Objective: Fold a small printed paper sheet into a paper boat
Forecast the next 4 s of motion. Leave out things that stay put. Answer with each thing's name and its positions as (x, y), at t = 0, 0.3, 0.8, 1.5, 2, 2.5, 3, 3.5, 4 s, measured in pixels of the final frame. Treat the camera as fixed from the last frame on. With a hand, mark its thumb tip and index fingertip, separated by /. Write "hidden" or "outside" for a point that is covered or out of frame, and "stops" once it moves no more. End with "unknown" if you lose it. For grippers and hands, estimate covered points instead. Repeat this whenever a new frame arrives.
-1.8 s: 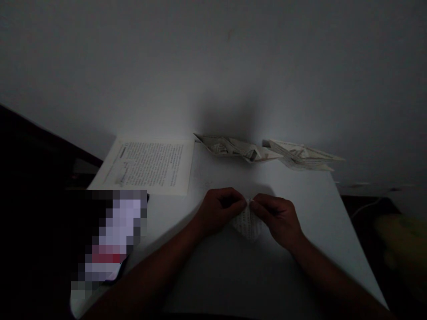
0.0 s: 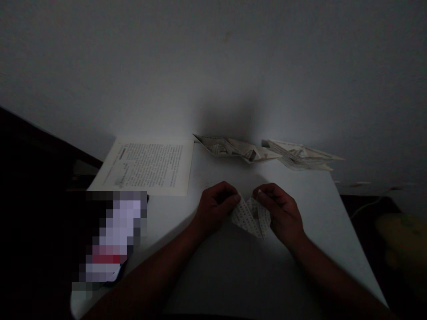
small folded printed paper boat: (252, 218) (255, 215) (267, 206) (276, 207) (280, 208) (267, 223) (267, 228) (268, 219) (263, 209)
left hand: (241, 197)/(235, 200) (239, 197)/(233, 200) (240, 206)/(235, 208) (249, 230)/(245, 236) (258, 241)/(250, 235) (264, 230)/(260, 234) (262, 226)/(257, 232) (267, 226)/(258, 237) (261, 214)/(255, 223)
right hand: (257, 193)/(257, 195) (266, 188)/(264, 191) (289, 179)/(286, 183) (304, 175)/(300, 181) (305, 176)/(300, 181) (286, 202)/(289, 202) (285, 203)/(287, 203) (288, 200)/(291, 200) (281, 190)/(278, 186)

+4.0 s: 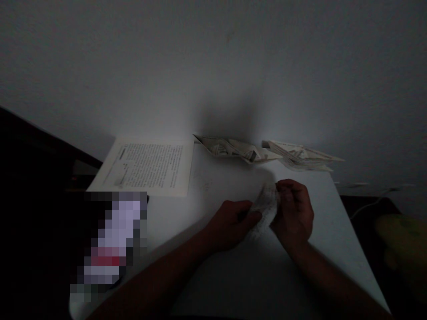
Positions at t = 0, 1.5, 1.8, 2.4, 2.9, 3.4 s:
small folded printed paper boat: (264, 210) (259, 208) (259, 207) (250, 205) (250, 208) (235, 207)
left hand: (262, 215)/(256, 224) (269, 236)/(248, 225) (267, 229)/(248, 227) (260, 219)/(257, 220) (261, 221)/(253, 227) (248, 206)/(240, 217)
right hand: (281, 191)/(278, 187) (269, 191)/(271, 206) (270, 190)/(273, 206) (267, 196)/(263, 214) (264, 196)/(268, 219) (255, 204)/(254, 196)

